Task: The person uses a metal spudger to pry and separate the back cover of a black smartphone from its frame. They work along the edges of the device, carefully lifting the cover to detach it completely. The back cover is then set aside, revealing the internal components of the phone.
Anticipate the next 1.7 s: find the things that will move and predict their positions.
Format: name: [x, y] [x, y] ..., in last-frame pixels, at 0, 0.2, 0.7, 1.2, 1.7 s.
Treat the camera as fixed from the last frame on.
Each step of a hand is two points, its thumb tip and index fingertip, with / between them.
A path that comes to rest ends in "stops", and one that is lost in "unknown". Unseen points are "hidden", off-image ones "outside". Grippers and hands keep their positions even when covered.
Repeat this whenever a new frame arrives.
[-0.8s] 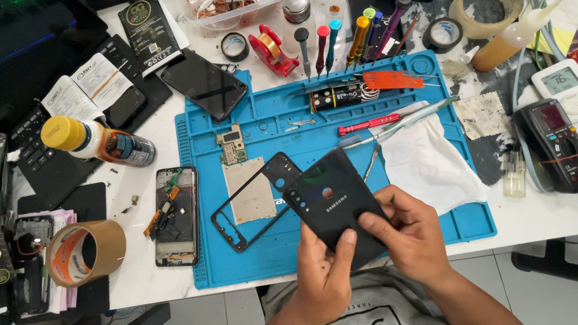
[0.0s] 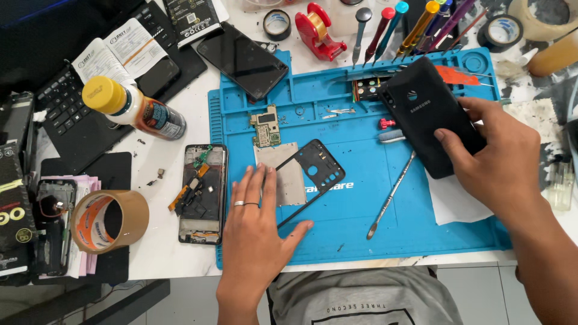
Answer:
black plastic phone midframe: [291, 188] [296, 189] [277, 191] [310, 207] [308, 195]
left hand: [309, 220]/[272, 169] [311, 219]/[278, 171] [249, 213]/[298, 171] [285, 232]/[316, 189] [288, 211]/[311, 168]
right hand: [444, 134]/[461, 102] [442, 132]/[466, 102] [387, 219]/[386, 187] [351, 226]/[349, 198] [335, 282]/[335, 248]

